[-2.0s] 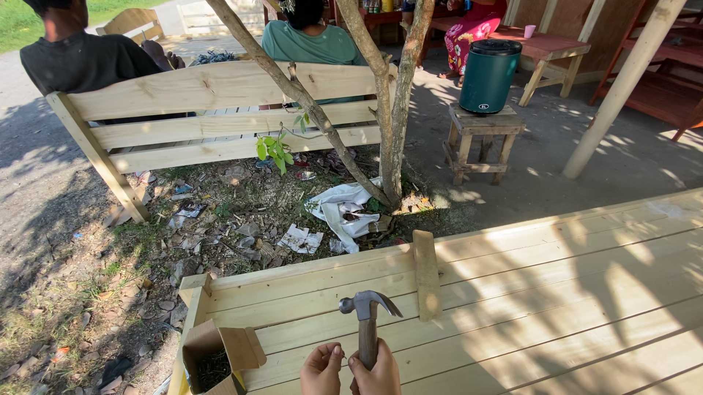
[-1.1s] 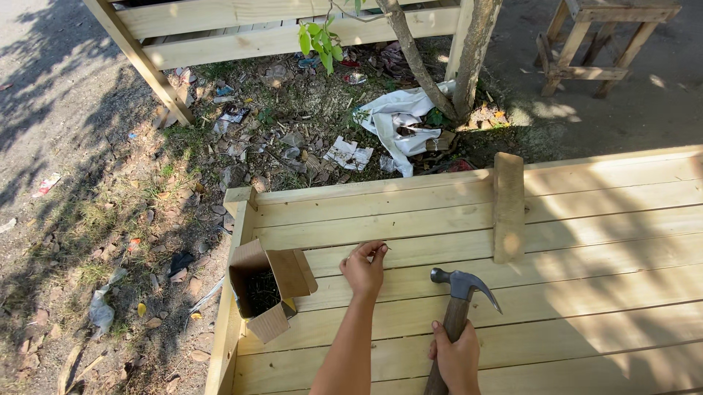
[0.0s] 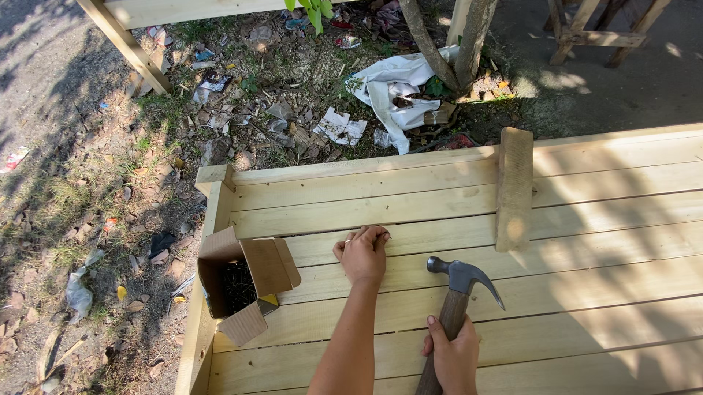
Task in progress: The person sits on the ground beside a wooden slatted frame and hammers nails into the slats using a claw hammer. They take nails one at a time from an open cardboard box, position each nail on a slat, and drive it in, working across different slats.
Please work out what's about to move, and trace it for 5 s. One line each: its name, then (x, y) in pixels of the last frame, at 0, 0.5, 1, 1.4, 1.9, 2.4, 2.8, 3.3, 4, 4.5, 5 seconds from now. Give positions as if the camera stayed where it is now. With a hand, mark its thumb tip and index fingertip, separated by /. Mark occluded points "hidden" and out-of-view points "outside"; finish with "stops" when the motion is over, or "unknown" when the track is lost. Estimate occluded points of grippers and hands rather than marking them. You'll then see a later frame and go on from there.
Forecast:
claw hammer: (454, 307) (453, 309) (452, 303) (423, 259) (419, 256) (439, 277) (444, 277) (444, 263) (413, 263) (410, 263) (448, 294)
left hand: (384, 233)/(384, 238) (387, 233)/(385, 237) (393, 238)/(390, 241) (393, 240)/(390, 244) (392, 240)/(390, 242) (393, 241)/(389, 239) (375, 260)/(367, 238) (375, 258)/(370, 240) (377, 259)/(370, 238) (379, 259)/(372, 238) (372, 256)/(369, 238)
right hand: (431, 316)/(438, 324) (430, 316)/(438, 324) (431, 306)/(437, 318) (414, 267)/(425, 260) (411, 262)/(425, 267) (430, 276)/(438, 287) (433, 278)/(441, 289) (434, 266)/(440, 272) (408, 266)/(422, 266) (407, 264)/(424, 267) (444, 273)/(444, 287)

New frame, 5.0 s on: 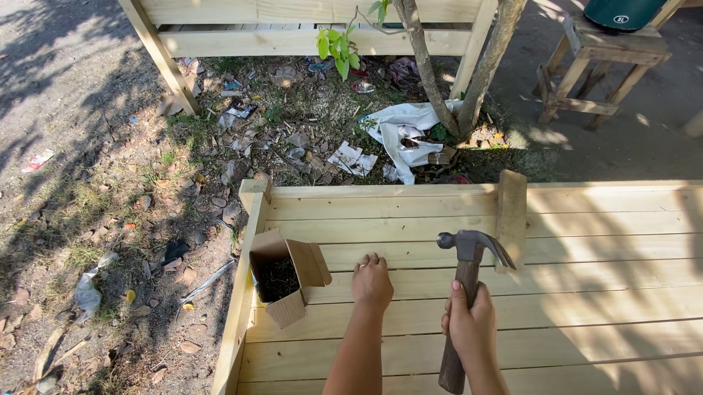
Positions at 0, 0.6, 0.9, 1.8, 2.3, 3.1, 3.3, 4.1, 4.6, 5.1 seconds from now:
claw hammer: (466, 287) (458, 310) (463, 309) (507, 317) stops
short wooden block: (511, 219) (511, 219) (511, 219) (511, 217) (441, 196) (410, 198) (412, 187) (420, 165) (474, 217) (477, 226)
left hand: (384, 271)/(382, 255) (389, 266)/(381, 245) (387, 271)/(380, 248) (389, 271)/(378, 246) (389, 271)/(377, 254) (366, 248)/(352, 234) (401, 203)/(392, 191) (393, 181)/(386, 172) (411, 288)/(408, 267) (434, 309)/(423, 276)
right hand: (455, 281)/(454, 295) (439, 318)/(445, 328) (443, 322)/(450, 326) (489, 253)/(520, 238) (396, 235)/(417, 223) (371, 237)/(411, 223) (387, 215)/(408, 207) (424, 154)/(420, 157) (474, 262)/(495, 245) (453, 296)/(472, 307)

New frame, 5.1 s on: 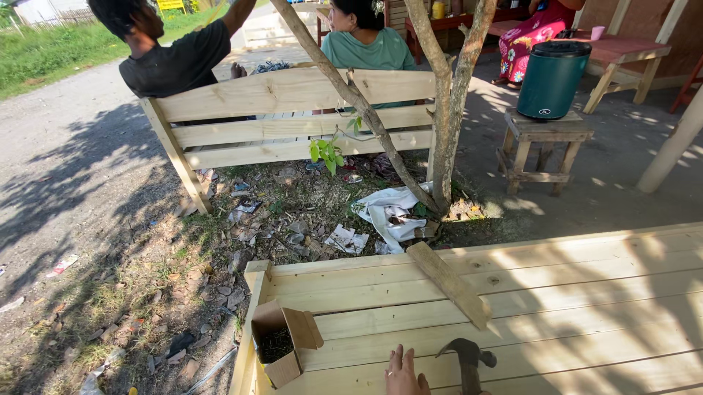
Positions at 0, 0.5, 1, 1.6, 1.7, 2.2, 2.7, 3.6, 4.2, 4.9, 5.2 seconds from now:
claw hammer: (469, 370) (390, 325) (360, 319) (369, 324) (371, 322) (415, 346) (447, 379) (428, 357) (433, 383) stops
small metal nail: hidden hidden hidden hidden hidden hidden hidden (372, 350) (386, 332) (396, 344) (401, 346)
left hand: (424, 371)/(410, 338) (316, 317)/(311, 301) (284, 327)/(285, 323) (284, 327)/(288, 330) (282, 328)/(286, 332) (286, 310)/(287, 305) (368, 349)/(367, 351) (373, 344)/(370, 340) (385, 335)/(384, 335) (393, 346)/(394, 346) (398, 349)/(398, 346)
right hand: (443, 357)/(463, 368) (377, 326)/(379, 325) (355, 350)/(350, 335) (361, 355)/(357, 336) (363, 355)/(360, 335) (405, 351)/(401, 340) (435, 371)/(438, 385) (422, 343)/(426, 361) (429, 379)/(430, 390) stops

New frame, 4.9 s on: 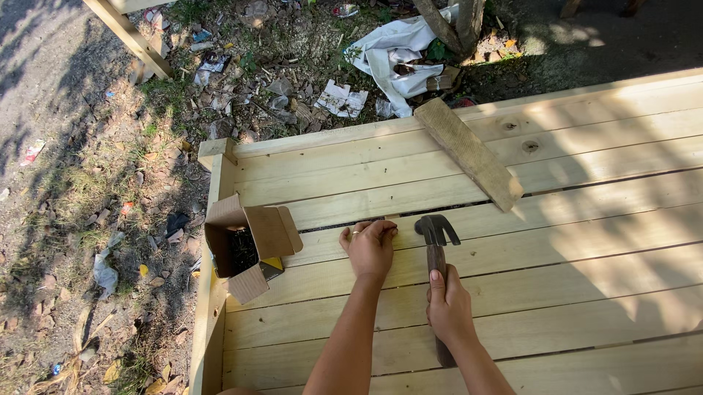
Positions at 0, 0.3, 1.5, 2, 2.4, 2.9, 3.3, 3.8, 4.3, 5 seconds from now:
claw hammer: (438, 274) (440, 275) (446, 280) (445, 275) (439, 258) (425, 266) (420, 258) (456, 273) (445, 282) (402, 263)
left hand: (392, 229)/(393, 230) (397, 232)/(398, 230) (399, 231)/(390, 215) (379, 252)/(371, 227) (379, 252)/(372, 228) (381, 253)/(373, 227) (388, 266)/(375, 236) (390, 277)/(376, 248) (387, 254)/(373, 229) (315, 217)/(315, 205)
right hand: (434, 268)/(429, 280) (437, 268)/(430, 279) (443, 273)/(439, 291) (443, 268)/(438, 286) (437, 253)/(426, 264) (417, 259)/(422, 275) (420, 247)/(409, 261) (456, 263)/(446, 274) (445, 273)/(433, 287) (384, 259)/(390, 269)

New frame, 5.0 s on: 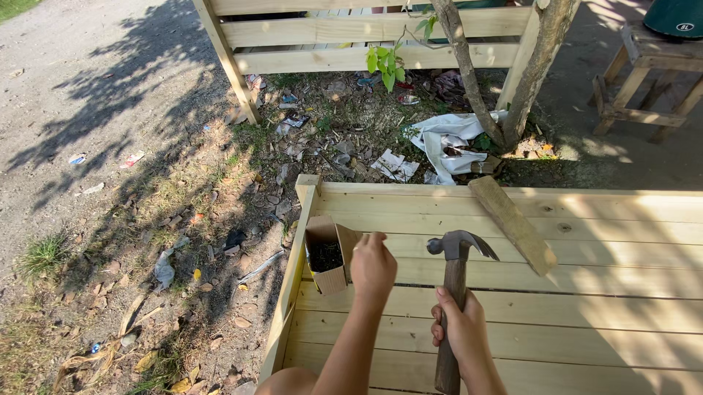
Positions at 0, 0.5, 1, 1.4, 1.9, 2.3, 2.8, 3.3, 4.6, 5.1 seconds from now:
claw hammer: (454, 294) (400, 286) (432, 290) (436, 290) (488, 314) (512, 343) (493, 347) (492, 350) (488, 345) (489, 344)
small metal nail: hidden hidden hidden hidden hidden (413, 292) (411, 277) hidden (441, 300) (443, 301)
left hand: (382, 246)/(383, 237) (334, 250)/(335, 251) (331, 248)/(334, 250) (329, 249)/(329, 247) (399, 253)/(396, 241) (416, 289)/(413, 292) (413, 276)/(408, 276) (426, 272)/(424, 272) (441, 301)/(440, 296) (441, 299)/(440, 298)
right hand: (440, 286)/(441, 299) (383, 301)/(387, 301) (413, 303)/(416, 299) (417, 304)/(420, 303) (471, 313)/(472, 309) (508, 332)/(498, 343) (483, 339)/(484, 353) (484, 344)/(483, 353) (481, 338)/(478, 348) (480, 336)/(478, 347)

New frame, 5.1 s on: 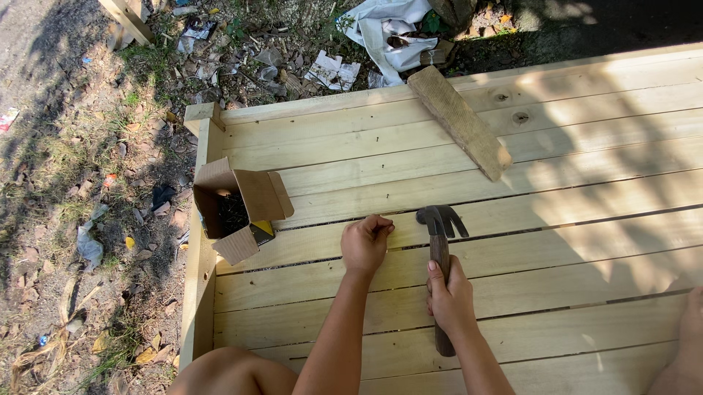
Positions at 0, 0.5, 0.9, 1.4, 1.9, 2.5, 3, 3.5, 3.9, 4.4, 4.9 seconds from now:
claw hammer: (440, 266) (439, 264) (440, 263) (441, 263) (442, 263) (442, 263) (442, 262) (442, 263) (445, 263) (425, 266) (422, 266)
left hand: (389, 225)/(388, 225) (391, 227)/(388, 226) (392, 229)/(390, 208) (395, 229)/(395, 209) (395, 228)/(389, 216) (394, 227)/(391, 223) (393, 227)/(390, 222) (395, 228)/(387, 221) stops
right hand: (431, 260)/(430, 270) (431, 258)/(431, 267) (431, 256)/(432, 268) (433, 256)/(435, 269) (433, 257)/(433, 268) (434, 257)/(434, 268) (434, 256)/(434, 269) (434, 256)/(434, 269) (436, 256)/(437, 269) (415, 263)/(417, 273) (412, 262)/(413, 274)

